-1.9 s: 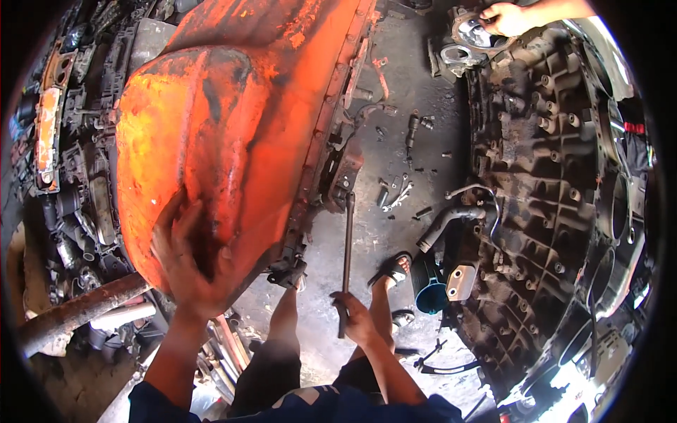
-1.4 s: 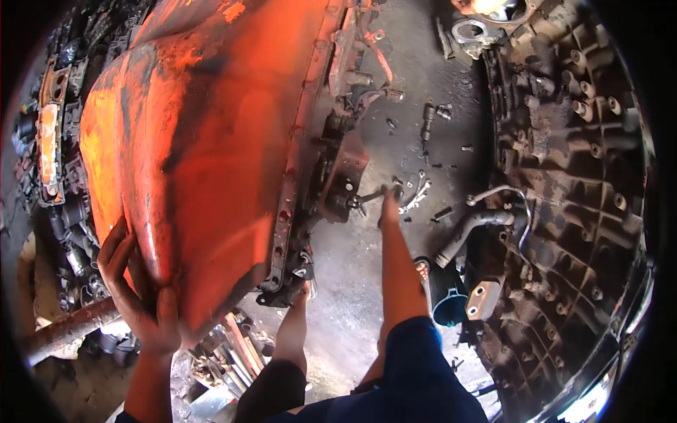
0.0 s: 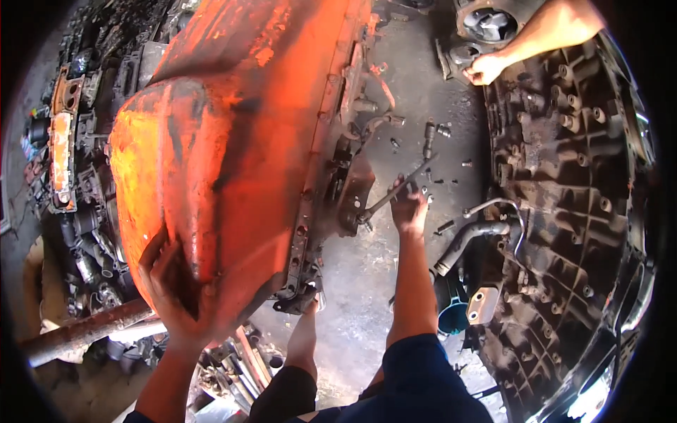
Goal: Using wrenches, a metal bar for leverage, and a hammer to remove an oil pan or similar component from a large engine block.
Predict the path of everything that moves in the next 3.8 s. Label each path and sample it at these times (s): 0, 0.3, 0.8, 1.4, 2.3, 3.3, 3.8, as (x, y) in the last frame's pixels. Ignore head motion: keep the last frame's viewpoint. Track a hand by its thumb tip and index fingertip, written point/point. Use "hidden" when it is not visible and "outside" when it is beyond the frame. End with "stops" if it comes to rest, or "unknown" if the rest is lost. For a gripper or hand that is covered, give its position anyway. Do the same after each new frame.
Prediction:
long steel socket wrench bar: (400, 187) (378, 217) (351, 267) (359, 270) (356, 276) (352, 282) (370, 266)
left hand: (206, 280)/(169, 241) (205, 280)/(173, 242) (350, 315)/(349, 305) (367, 303)/(365, 302) (366, 289)/(366, 288) (350, 295)/(351, 297) (243, 390)/(237, 380)
right hand: (405, 189)/(403, 177) (373, 217)/(374, 222) (343, 301)/(335, 282) unknown

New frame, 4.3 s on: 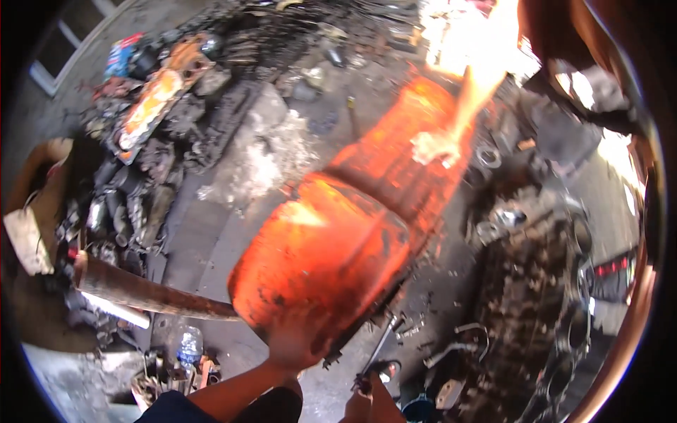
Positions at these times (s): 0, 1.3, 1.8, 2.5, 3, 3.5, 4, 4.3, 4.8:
long steel socket wrench bar: (378, 349) (372, 337) (404, 340) (365, 332) (381, 319) (405, 324) (412, 320) (416, 326) (382, 410)
left hand: (326, 338)/(324, 311) (313, 340)/(305, 313) (313, 326)/(306, 300) (296, 293)/(291, 269) (311, 334)/(300, 304) (315, 336)/(313, 311) (313, 336)/(312, 311) (323, 337)/(323, 312) (323, 340)/(324, 318)
right hand: (359, 374)/(354, 375) (377, 339)/(375, 343) (386, 344)/(397, 336) (335, 360)/(337, 356) (390, 319)/(383, 321) (393, 336)/(400, 328) (408, 327)/(411, 325) (408, 334)/(406, 336) outside

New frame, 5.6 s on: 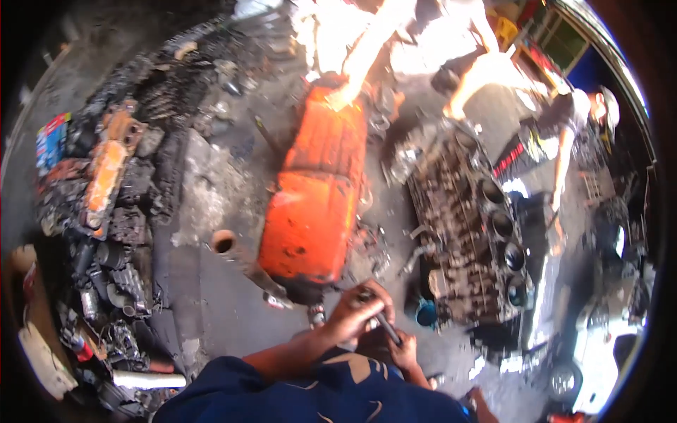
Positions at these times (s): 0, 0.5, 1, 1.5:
long steel socket wrench bar: (383, 320) (383, 273) (376, 291) (360, 287)
left hand: (379, 301)/(385, 302) (391, 255)/(393, 259) (378, 279)/(376, 276) (363, 298)/(363, 301)
right hand: (388, 338)/(389, 335) (390, 310)/(393, 301) (373, 271)/(372, 273) (385, 291)/(383, 291)

